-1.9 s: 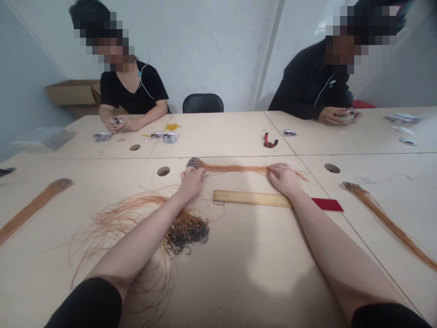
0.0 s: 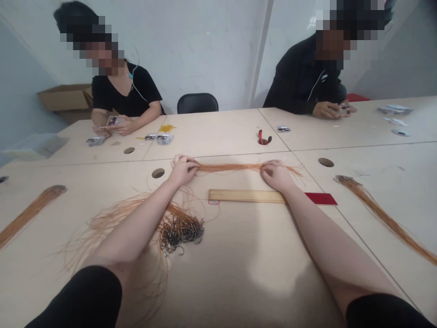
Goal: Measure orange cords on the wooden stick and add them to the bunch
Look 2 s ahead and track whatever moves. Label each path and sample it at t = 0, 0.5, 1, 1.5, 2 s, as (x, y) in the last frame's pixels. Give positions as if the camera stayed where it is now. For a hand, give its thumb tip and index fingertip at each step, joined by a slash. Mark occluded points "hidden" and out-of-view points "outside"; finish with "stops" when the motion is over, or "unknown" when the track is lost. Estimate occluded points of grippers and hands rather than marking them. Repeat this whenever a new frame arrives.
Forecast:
left hand: (197, 169)/(198, 166) (196, 171)/(193, 161) (192, 170)/(193, 162) (186, 200)/(187, 201) (161, 239)/(174, 221)

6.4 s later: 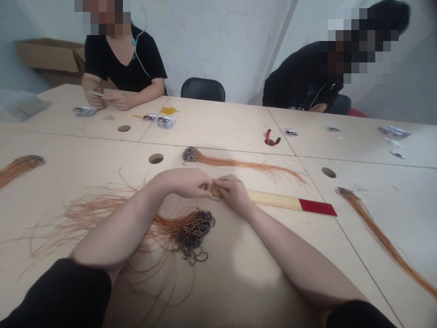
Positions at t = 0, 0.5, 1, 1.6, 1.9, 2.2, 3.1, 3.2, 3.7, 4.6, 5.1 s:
left hand: (209, 199)/(204, 203) (213, 188)/(218, 188) (214, 187)/(213, 188) (212, 189)/(209, 190) (213, 189)/(211, 189) (213, 188)/(211, 188) (216, 180)/(217, 182) (215, 179)/(218, 181) (215, 179)/(217, 181) (214, 180)/(209, 182) (214, 180)/(209, 181)
right hand: (218, 185)/(211, 182) (219, 186)/(211, 182) (223, 190)/(214, 184) (221, 192)/(214, 188) (221, 191)/(215, 188) stops

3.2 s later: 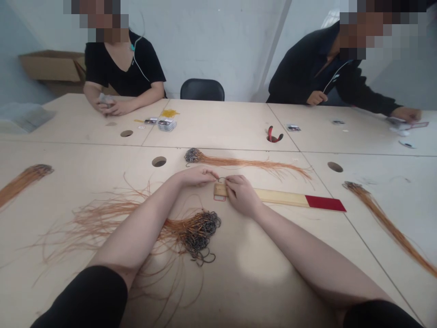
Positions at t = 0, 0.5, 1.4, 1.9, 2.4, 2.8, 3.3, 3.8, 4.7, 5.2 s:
single orange cord with hook: (223, 179) (222, 179) (221, 184) (221, 186) (222, 186) (222, 185) (223, 187) (222, 188) (221, 184) (221, 183)
left hand: (219, 179)/(221, 181) (218, 179)/(221, 181) (218, 180)/(212, 182) (217, 180)/(213, 181) (217, 180)/(213, 182) (217, 180)/(213, 182) (217, 179)/(213, 182) (215, 178)/(212, 179) (223, 187)/(226, 188) (221, 187)/(226, 188)
right hand: (229, 187)/(223, 185) (227, 188)/(221, 187) (228, 187)/(222, 189) (229, 188)/(222, 187) (229, 189)/(221, 184) (227, 189)/(219, 187) (231, 187)/(223, 182) (225, 199)/(222, 180) (229, 192)/(226, 179) (228, 193)/(222, 180)

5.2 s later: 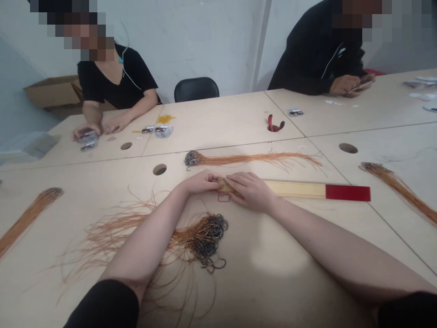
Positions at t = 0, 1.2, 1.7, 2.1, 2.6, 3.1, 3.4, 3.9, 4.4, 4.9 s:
wooden stick with red end: (292, 189) (291, 189) (291, 189) (291, 189) (291, 189) (290, 189) (290, 189) (290, 188) (290, 172) (288, 168)
right hand: (231, 194)/(224, 181) (231, 194)/(226, 180) (231, 193)/(226, 179) (231, 193)/(226, 179) (231, 192)/(225, 180) (231, 192)/(226, 180) (232, 192)/(227, 180) (235, 190)/(227, 181) (241, 183)/(233, 182) (244, 184)/(237, 183)

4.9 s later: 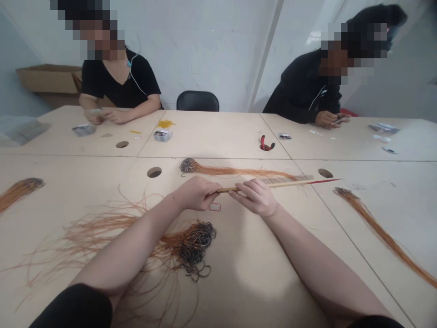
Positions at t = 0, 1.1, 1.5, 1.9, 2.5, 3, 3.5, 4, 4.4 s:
wooden stick with red end: (277, 185) (287, 201) (292, 200) (303, 198) (315, 197) (276, 200) (273, 201) stops
single orange cord with hook: (223, 190) (227, 195) (226, 195) (236, 185) (247, 182) (224, 194) (219, 194) stops
left hand: (214, 196)/(222, 197) (224, 198)/(229, 200) (224, 200)/(225, 202) (221, 189)/(226, 192) (221, 193)/(229, 192) (219, 191)/(226, 184) (202, 172)/(204, 170) (206, 174)/(208, 173) (217, 183)/(218, 182)
right hand: (237, 195)/(230, 193) (240, 205)/(228, 195) (239, 205)/(227, 196) (253, 198)/(239, 186) (266, 195)/(252, 181) (237, 205)/(225, 192) (227, 203)/(220, 195) (225, 201)/(221, 200) (226, 203)/(218, 197)

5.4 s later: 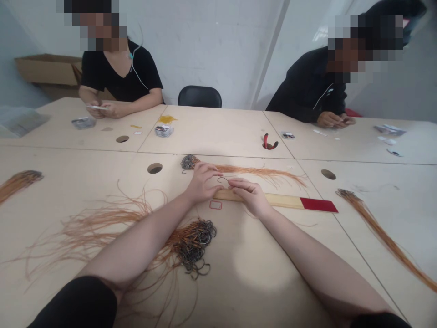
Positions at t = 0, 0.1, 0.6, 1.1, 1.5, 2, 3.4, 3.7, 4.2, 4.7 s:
single orange cord with hook: (226, 180) (228, 181) (230, 183) (230, 188) (231, 190) (229, 190) (239, 179) (239, 177) (240, 176) (230, 181)
left hand: (224, 187)/(223, 176) (223, 185)/(224, 177) (224, 186)/(226, 179) (222, 196)/(230, 187) (227, 198)/(231, 190) (228, 196)/(228, 188) (208, 173)/(209, 170) (200, 167)/(200, 168) (215, 184)/(214, 177) (225, 197)/(226, 191)
right hand: (234, 189)/(230, 184) (236, 188)/(232, 183) (240, 185)/(236, 183) (236, 190)/(234, 185) (236, 189)/(237, 185) (236, 189)/(240, 184) (251, 179)/(250, 172) (262, 176)/(259, 170) (249, 177)/(247, 172) (240, 184)/(239, 182)

